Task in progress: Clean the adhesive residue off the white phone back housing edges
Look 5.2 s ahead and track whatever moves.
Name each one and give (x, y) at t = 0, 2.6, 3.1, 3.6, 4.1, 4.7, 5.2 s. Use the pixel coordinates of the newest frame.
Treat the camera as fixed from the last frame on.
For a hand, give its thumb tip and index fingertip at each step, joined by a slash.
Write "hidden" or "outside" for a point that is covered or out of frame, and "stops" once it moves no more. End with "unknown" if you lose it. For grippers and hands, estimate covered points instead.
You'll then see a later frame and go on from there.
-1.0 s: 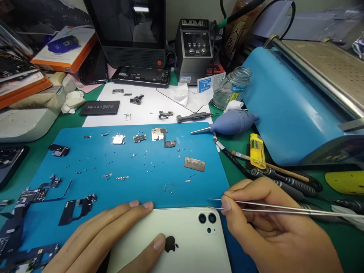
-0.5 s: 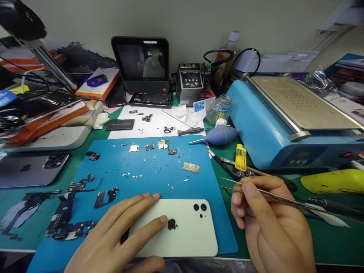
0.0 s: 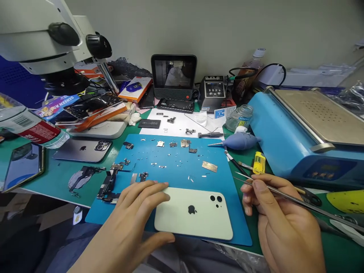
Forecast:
white phone back housing: (193, 213) hidden hidden (183, 224) (180, 221) (178, 216) (177, 213)
long metal tweezers: (300, 202) (197, 180) (201, 169) (204, 167) (203, 166) (202, 167) (198, 168)
right hand: (250, 175)/(251, 178) (178, 179)/(181, 190) (182, 166)/(188, 180) (179, 174)/(177, 178) (179, 174)/(175, 182) (177, 173)/(177, 179) (172, 172)/(176, 176)

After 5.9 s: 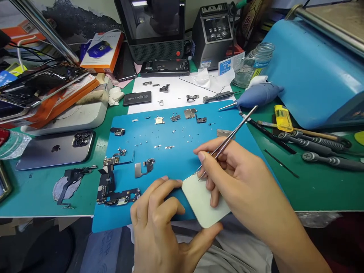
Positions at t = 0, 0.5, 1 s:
left hand: (206, 208)/(181, 211) (209, 207)/(182, 207) (202, 201)/(182, 220)

